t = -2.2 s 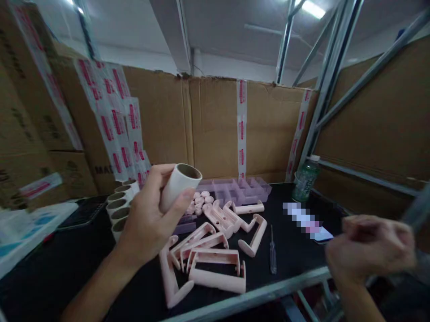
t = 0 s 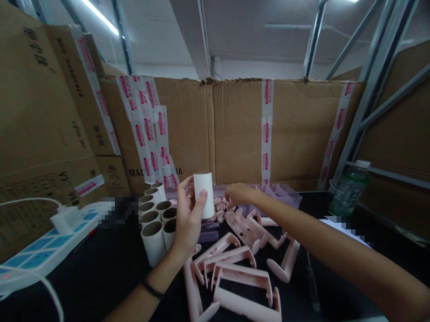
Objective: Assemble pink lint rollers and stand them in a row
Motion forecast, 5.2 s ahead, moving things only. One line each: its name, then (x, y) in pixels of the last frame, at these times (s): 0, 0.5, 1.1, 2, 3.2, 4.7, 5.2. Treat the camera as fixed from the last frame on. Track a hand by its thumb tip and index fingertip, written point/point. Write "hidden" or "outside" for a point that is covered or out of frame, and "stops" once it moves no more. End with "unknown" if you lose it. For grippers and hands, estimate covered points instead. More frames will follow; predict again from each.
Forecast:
white lint paper roll: (204, 195) (208, 195) (222, 203) (210, 197) (211, 194) (214, 194) (214, 198)
round pink end cap: hidden (229, 189) (232, 184) (199, 182) (194, 184) (196, 185) (202, 186)
round pink end cap: hidden hidden hidden hidden hidden (234, 205) (226, 212)
left hand: (204, 191)/(195, 178) (210, 192)/(200, 179) (227, 207)/(226, 190) (211, 191)/(199, 182) (207, 191)/(194, 184) (211, 193)/(201, 185) (209, 192)/(208, 189)
right hand: (230, 208)/(228, 202) (228, 195)/(225, 191) (232, 186)/(227, 185) (232, 181)/(226, 179) (223, 197)/(226, 192) (228, 211)/(234, 204) (233, 212)/(229, 207)

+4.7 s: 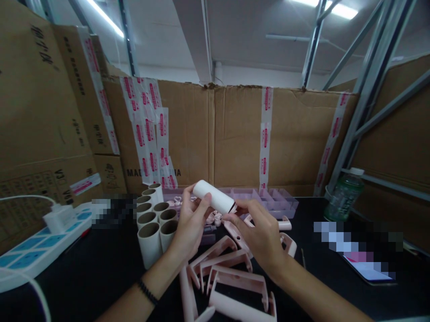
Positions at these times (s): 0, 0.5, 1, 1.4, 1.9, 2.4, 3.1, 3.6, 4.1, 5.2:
white lint paper roll: (214, 197) (213, 201) (220, 213) (220, 215) (222, 216) (222, 218) (207, 209) (205, 209) (215, 194) (220, 205)
pink roller frame: (289, 247) (289, 247) (289, 247) (289, 247) (289, 247) (289, 247) (287, 265) (284, 242) (265, 196) (233, 203)
round pink end cap: (196, 188) (202, 188) (218, 188) (218, 190) (221, 191) (222, 191) hidden hidden hidden hidden
round pink end cap: (233, 208) (225, 215) (222, 239) (221, 240) (222, 242) (222, 244) (205, 232) (204, 229) (221, 212) (225, 229)
left hand: (210, 195)/(200, 188) (209, 195)/(207, 191) (220, 203)/(220, 192) (218, 204)/(218, 192) (221, 206)/(221, 193) (219, 206)/(219, 189) (206, 196)/(207, 190) (205, 195)/(210, 197) (211, 185)/(207, 183) (216, 194)/(214, 188)
right hand: (227, 215)/(233, 208) (232, 215)/(228, 211) (225, 245)/(227, 185) (217, 253)/(222, 188) (218, 249)/(223, 187) (220, 244)/(222, 187) (299, 256)/(285, 259) (295, 258)/(288, 255) (260, 174)/(248, 179) (234, 184)/(223, 188)

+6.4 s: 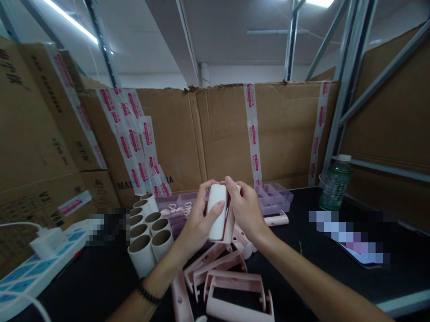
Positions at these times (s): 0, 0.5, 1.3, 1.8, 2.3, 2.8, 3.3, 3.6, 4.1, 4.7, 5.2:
white lint paper roll: (217, 212) (219, 219) (196, 209) (186, 213) (186, 219) (179, 220) (193, 210) (201, 211) (203, 213) stops
pink roller frame: (229, 219) (230, 221) (207, 204) (189, 209) (193, 213) (185, 212) (203, 204) (212, 206) (214, 209) stops
translucent purple handle tube: hidden hidden hidden hidden hidden hidden (241, 187) (243, 193) (242, 196) stops
left hand: (222, 200)/(218, 186) (227, 213)/(223, 185) (197, 193)/(208, 194) (181, 192)/(205, 196) (182, 192)/(201, 199) (175, 191)/(196, 199) (197, 193)/(198, 194) (206, 197)/(202, 193) (211, 199)/(207, 195) (212, 198)/(210, 197) (212, 197)/(209, 200)
right hand: (226, 180)/(225, 196) (236, 186)/(229, 199) (245, 172)/(240, 178) (217, 235)/(213, 235) unknown

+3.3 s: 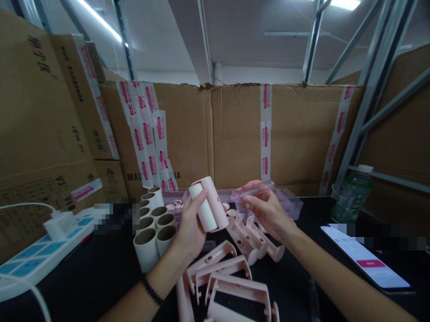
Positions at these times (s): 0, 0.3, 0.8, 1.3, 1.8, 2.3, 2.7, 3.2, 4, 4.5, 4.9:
white lint paper roll: (203, 207) (211, 209) (213, 212) (213, 213) (214, 213) (218, 211) (223, 244) (215, 231) (220, 276) (217, 278) (216, 283)
pink roller frame: (215, 203) (223, 206) (225, 209) (226, 211) (227, 210) (230, 207) (227, 241) (205, 233) (214, 276) hidden hidden
translucent purple handle tube: (254, 190) (255, 196) (255, 199) (253, 202) (253, 200) (254, 191) (227, 194) (196, 189) (240, 216) (241, 223) (242, 223)
pink heart-loop cap: hidden hidden hidden hidden hidden hidden hidden hidden (253, 199) (252, 215) (251, 214)
left hand: (209, 191)/(209, 192) (218, 196)/(212, 192) (223, 198)/(218, 194) (224, 198)/(220, 197) (224, 196)/(220, 199) (226, 197)/(217, 185) (231, 201)/(233, 189) (203, 186)/(209, 185) (248, 222)/(246, 222) (251, 227)/(248, 228) (252, 225)/(248, 228)
right hand: (245, 200)/(247, 188) (242, 206)/(245, 197) (240, 211)/(245, 199) (236, 213)/(244, 205) (237, 210)/(244, 201) (239, 201)/(245, 195) (223, 214)/(225, 207) (227, 208)/(226, 209) (258, 190)/(264, 203) (251, 207)/(262, 224) (247, 207)/(259, 224)

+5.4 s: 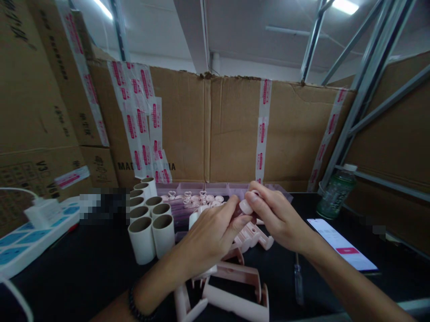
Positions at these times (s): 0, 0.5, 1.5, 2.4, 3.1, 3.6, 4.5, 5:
white lint paper roll: (210, 269) (203, 276) hidden (230, 197) (217, 195) (222, 193) stops
pink roller frame: hidden (199, 279) hidden (230, 183) (206, 193) (211, 191) stops
translucent purple handle tube: (237, 213) (238, 212) (232, 205) (208, 172) (185, 186) (184, 185) stops
pink heart-loop cap: (247, 204) (247, 205) (240, 195) (197, 156) (170, 181) (165, 180) (166, 181) (161, 178)
translucent purple roller cover: hidden hidden hidden hidden (281, 193) (272, 198) (277, 169) (245, 188)
left hand: (249, 215)/(245, 216) (250, 215)/(249, 222) (242, 206)/(235, 209) (219, 181)/(222, 189) (206, 178)/(212, 183) (208, 182)/(209, 182) (217, 187)/(209, 181) (217, 186)/(207, 178)
right hand: (245, 197)/(255, 212) (245, 200)/(256, 214) (238, 184)/(248, 206) (225, 210)/(231, 189) (280, 199)/(275, 199) (272, 205)/(273, 206) (278, 159)/(267, 161) (256, 174)/(241, 177)

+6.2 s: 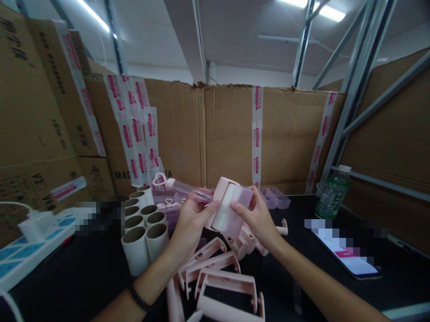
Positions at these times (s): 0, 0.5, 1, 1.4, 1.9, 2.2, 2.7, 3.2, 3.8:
white lint paper roll: (228, 208) (230, 210) (235, 215) (226, 215) (229, 232) (289, 171) (293, 193) (290, 193) (286, 193)
pink roller frame: (216, 201) (218, 204) (224, 208) (216, 207) (228, 216) (293, 165) (294, 189) (291, 190) (288, 191)
translucent purple handle tube: (190, 191) (192, 193) (198, 196) (192, 187) (226, 188) (301, 149) (293, 175) (292, 178) (291, 180)
pink heart-loop cap: (163, 181) (165, 185) (171, 186) (171, 171) (224, 158) (308, 128) (292, 162) (292, 165) (293, 168)
translucent purple roller cover: (237, 212) (238, 212) (238, 217) (228, 217) (229, 234) (288, 173) (293, 195) (290, 195) (285, 195)
left hand: (220, 201)/(212, 195) (221, 200)/(221, 195) (226, 205)/(224, 200) (214, 194)/(214, 195) (209, 193)/(210, 190) (194, 182)/(193, 182) (197, 188)/(196, 187) (198, 195)/(199, 194) (209, 192)/(210, 193)
right hand: (230, 204)/(241, 197) (233, 204)/(242, 198) (231, 206)/(240, 200) (228, 206)/(233, 190) (246, 229)/(236, 212) (292, 176)/(298, 170) (295, 195)/(303, 194) unknown

